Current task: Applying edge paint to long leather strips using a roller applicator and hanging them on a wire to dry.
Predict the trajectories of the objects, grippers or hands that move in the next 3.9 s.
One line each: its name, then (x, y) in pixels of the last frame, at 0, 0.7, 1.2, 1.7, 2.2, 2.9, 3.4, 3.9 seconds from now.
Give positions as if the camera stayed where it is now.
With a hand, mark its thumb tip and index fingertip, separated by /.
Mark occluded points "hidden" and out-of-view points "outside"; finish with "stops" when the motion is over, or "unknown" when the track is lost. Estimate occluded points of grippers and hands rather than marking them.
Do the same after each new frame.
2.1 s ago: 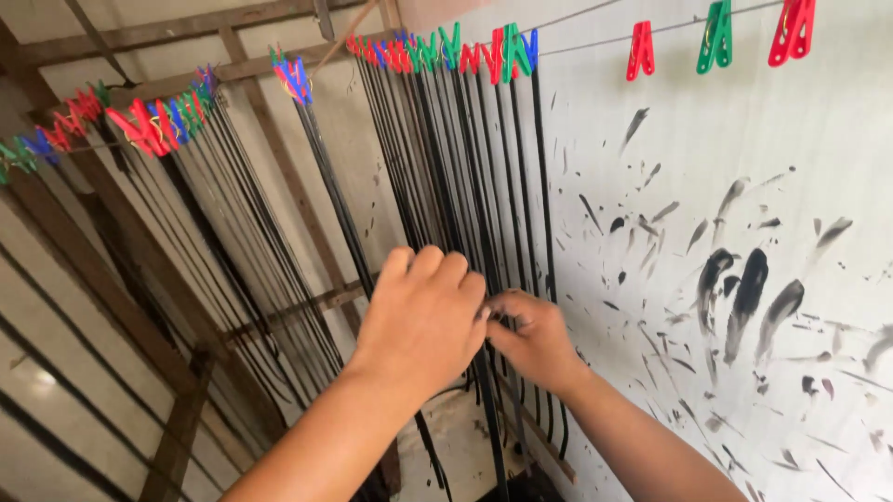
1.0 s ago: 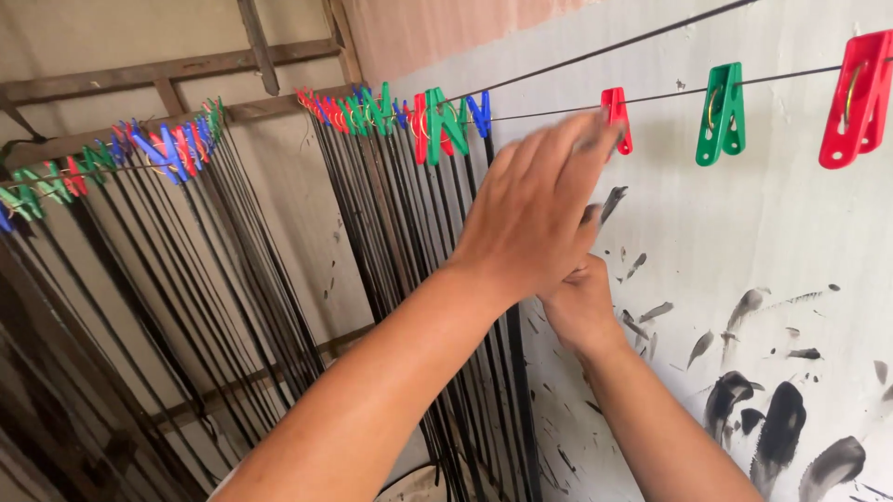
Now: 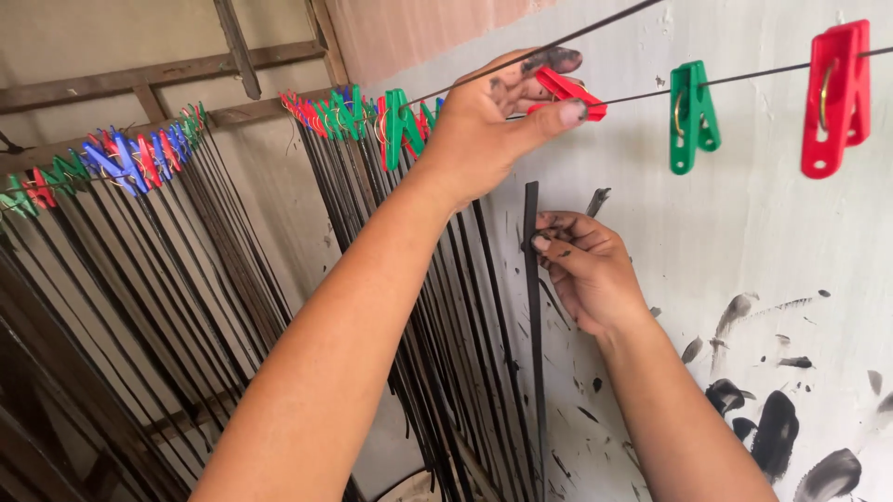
long black leather strip: (537, 342) (568, 335) (564, 323) (560, 320) (554, 326) (526, 317) stops
red clothespin: (569, 98) (544, 119) (542, 124) (554, 113) (525, 112) (486, 116) stops
left hand: (583, 114)/(576, 64) (542, 49)/(525, 97) (550, 56)/(538, 102) (560, 97)/(563, 57) (527, 98)/(528, 95) (485, 105)/(485, 103) (483, 98)/(482, 99) (485, 129)/(458, 120)
right hand: (539, 242)/(542, 223) (561, 228)/(559, 211) (552, 214)/(543, 201) (557, 205)/(548, 190) (573, 251)/(546, 252) (557, 333)/(531, 331) (559, 347)/(536, 335) (567, 353)/(539, 366)

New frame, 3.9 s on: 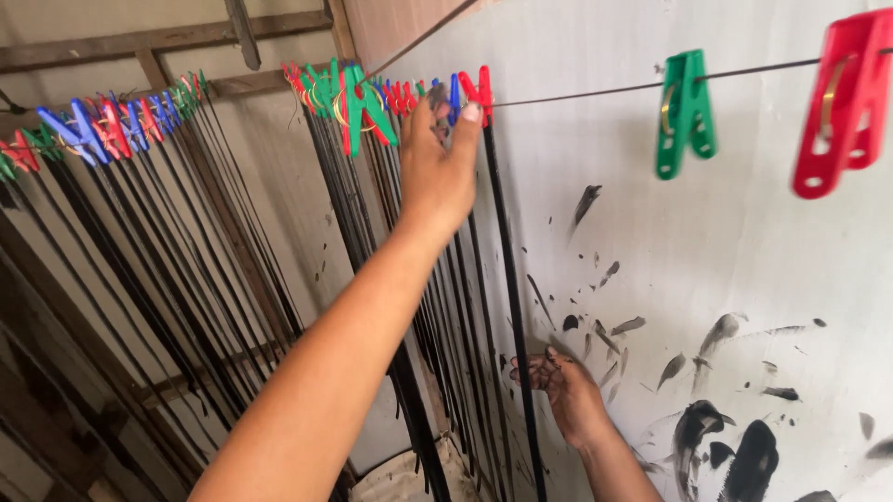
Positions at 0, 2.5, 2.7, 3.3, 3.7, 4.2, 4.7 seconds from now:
left hand: (470, 110)/(447, 99) outside unknown

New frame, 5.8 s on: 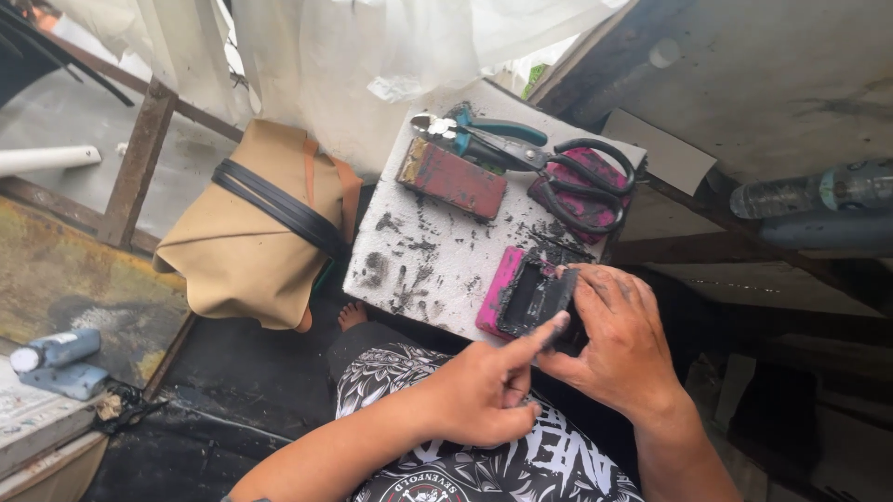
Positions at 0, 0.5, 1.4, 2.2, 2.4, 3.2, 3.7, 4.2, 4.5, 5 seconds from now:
reddish-brown rectangular block: (452, 179) (452, 179) (452, 179) (452, 179) (452, 179) (452, 179) (446, 181) (406, 203) (422, 199) (463, 184)
small green plastic tool: hidden hidden hidden hidden hidden hidden hidden hidden (482, 165) (522, 250)
left hand: (530, 408)/(562, 316) (533, 402)/(559, 320) (534, 376)/(512, 299) (265, 283)/(276, 286) (291, 278)/(295, 285) (266, 210)/(264, 208) (415, 201)/(426, 147) (374, 228)/(367, 161) (395, 221)/(389, 155) (494, 253)/(487, 210)
right hand: (537, 337)/(563, 282) (529, 347)/(563, 280) (538, 344)/(565, 273) (607, 343)/(608, 326) (623, 334)/(627, 319) (687, 310)/(690, 307) (533, 191)/(534, 196) (508, 180)/(509, 185) (506, 183)/(515, 182) (538, 260)/(553, 265)

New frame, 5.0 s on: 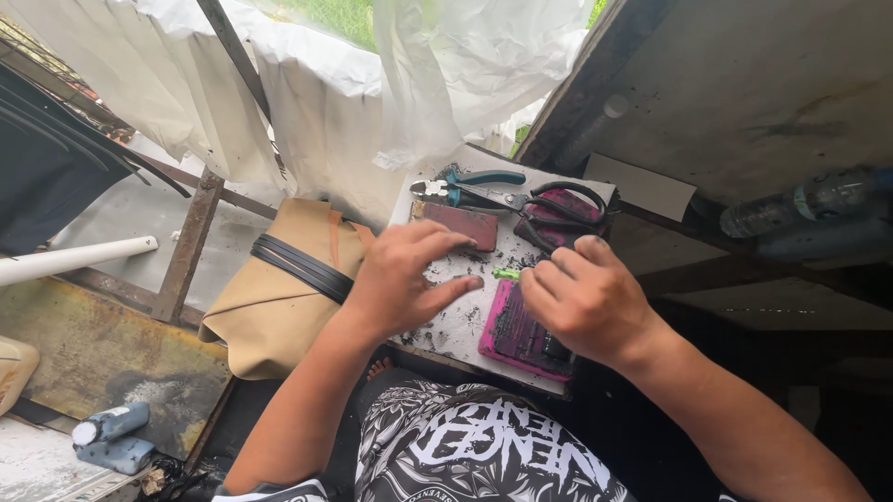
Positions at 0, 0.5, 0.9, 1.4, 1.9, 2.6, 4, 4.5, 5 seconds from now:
small green plastic tool: (507, 275) (481, 300) (463, 304) (478, 306) (478, 308) hidden hidden (582, 382) (582, 382)
left hand: (482, 278)/(475, 244) (484, 303)/(486, 296) (458, 313)/(456, 302) (475, 317)/(474, 309) (481, 320)/(483, 308) (487, 320)/(491, 312) (313, 300)/(310, 308) (322, 279)/(312, 291) (313, 288)/(305, 298)
right hand: (520, 281)/(535, 285) (542, 339)/(547, 291) (540, 373)/(548, 281) (542, 375)/(560, 295) (541, 374)/(558, 295) (540, 376)/(564, 286) (598, 396)/(598, 381) unknown

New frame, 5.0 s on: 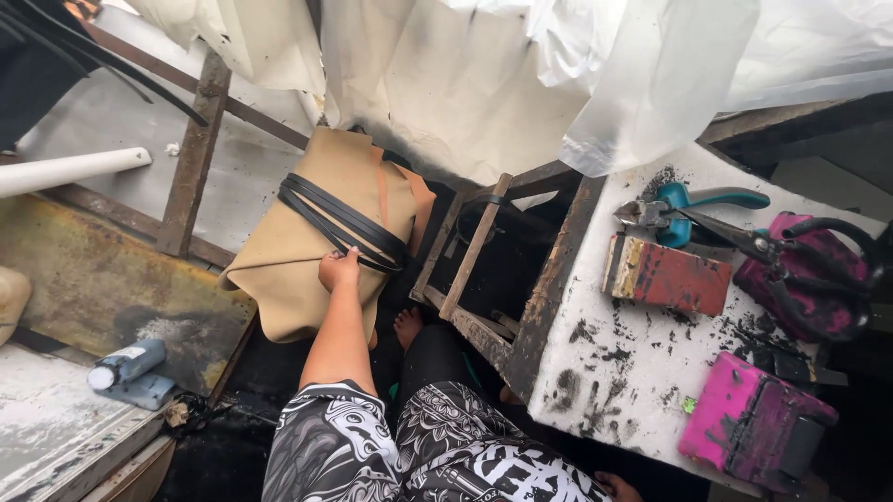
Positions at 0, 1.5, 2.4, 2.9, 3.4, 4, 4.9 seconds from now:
long black leather strip: (339, 238) (596, 456) outside (725, 462) (674, 388) (657, 384) (769, 438)
left hand: (355, 247)/(345, 258) (378, 389)/(395, 381) outside (606, 440)/(635, 425) (554, 346)/(563, 334) (542, 326)/(538, 325) (688, 393)/(681, 399)
right hand: (592, 482)/(594, 470) outside outside outside (846, 457)/(839, 457) (821, 454)/(813, 455) outside

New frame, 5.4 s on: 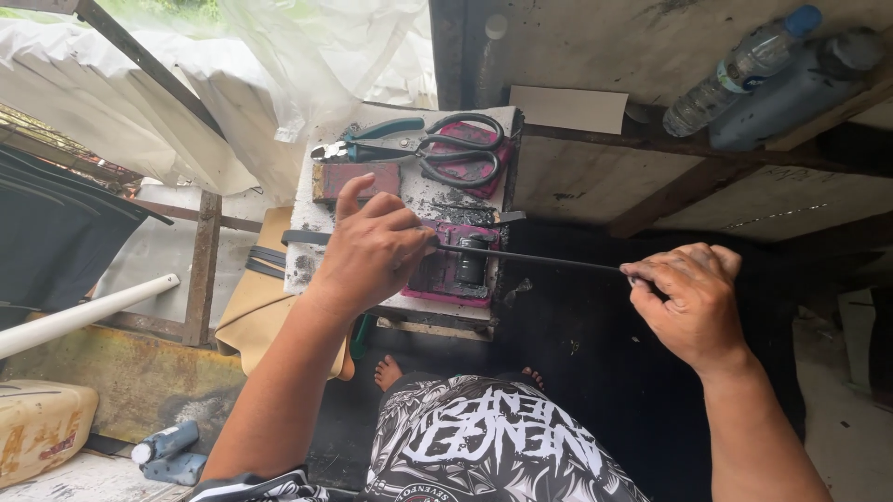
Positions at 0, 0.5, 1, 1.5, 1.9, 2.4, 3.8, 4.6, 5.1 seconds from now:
long black leather strip: (495, 254) (519, 257) (356, 226) (391, 239) (468, 254) (524, 265) (419, 247) (518, 265) (515, 272)
left hand: (433, 237)/(429, 245) (466, 245)/(463, 248) (273, 208)/(268, 207) (321, 225)/(317, 225) (403, 238)/(399, 243) (476, 253)/(462, 263) (371, 236)/(365, 238) (469, 258)/(467, 256) (493, 266)/(486, 254)
right hand: (637, 270)/(629, 275) (673, 283)/(665, 282) (487, 253)/(475, 252) (523, 256)/(509, 258) (613, 280)/(598, 279) (678, 291)/(669, 291) (522, 256)/(505, 256) (632, 284)/(616, 283) (555, 281)/(541, 270)

